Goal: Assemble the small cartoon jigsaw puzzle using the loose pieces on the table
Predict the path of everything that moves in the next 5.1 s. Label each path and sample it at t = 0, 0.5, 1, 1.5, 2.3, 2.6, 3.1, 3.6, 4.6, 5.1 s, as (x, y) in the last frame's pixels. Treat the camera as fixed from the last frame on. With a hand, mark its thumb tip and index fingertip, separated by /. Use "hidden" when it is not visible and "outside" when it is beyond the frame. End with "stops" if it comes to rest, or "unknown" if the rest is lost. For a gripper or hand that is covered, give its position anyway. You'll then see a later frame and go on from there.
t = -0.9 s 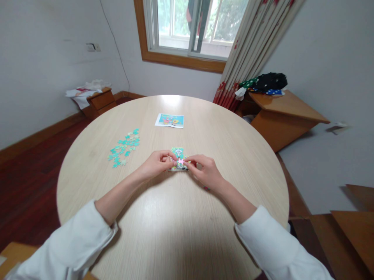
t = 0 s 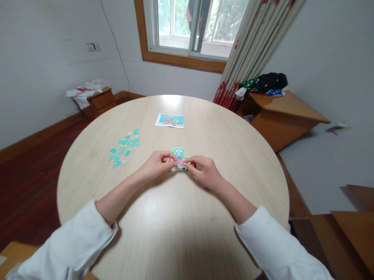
pink jigsaw piece: (181, 163) (180, 163) (181, 164) (180, 162) (180, 161) (181, 162) (166, 151) (169, 158) (172, 162) (171, 163)
left hand: (180, 164)/(177, 165) (180, 164)/(177, 164) (180, 164)/(177, 165) (181, 163)/(176, 164) (180, 159)/(173, 167) (182, 162)/(173, 170) (163, 151)/(160, 158) (166, 157)/(164, 165) (172, 161)/(167, 168) (170, 161)/(166, 168)

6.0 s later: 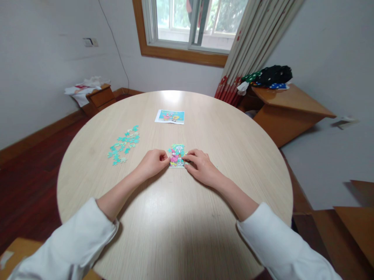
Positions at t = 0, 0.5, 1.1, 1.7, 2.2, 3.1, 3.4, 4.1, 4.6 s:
right hand: (185, 165)/(180, 160) (185, 165)/(180, 160) (185, 165)/(180, 160) (185, 165)/(180, 160) (185, 165)/(180, 160) (185, 165)/(180, 160) (185, 164)/(180, 160) (199, 151)/(196, 154) (209, 150)/(205, 150)

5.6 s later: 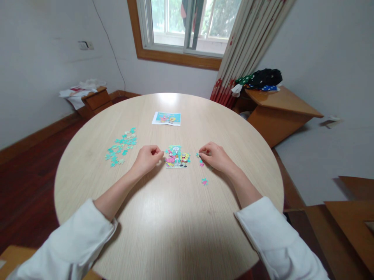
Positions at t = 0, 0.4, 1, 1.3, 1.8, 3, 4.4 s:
teal jigsaw piece: (198, 156) (199, 155) (199, 155) (198, 155) (196, 155) (181, 158) (180, 158)
left hand: (162, 153)/(159, 159) (161, 153)/(159, 158) (161, 153)/(159, 158) (161, 153)/(158, 158) (161, 153)/(158, 158) (175, 159)/(178, 160) (174, 159)/(177, 162)
right hand: (201, 154)/(199, 154) (199, 156)/(199, 155) (197, 157)/(201, 156) (196, 157)/(200, 157) (197, 157)/(199, 156) (183, 159)/(181, 158) (184, 160)/(182, 161)

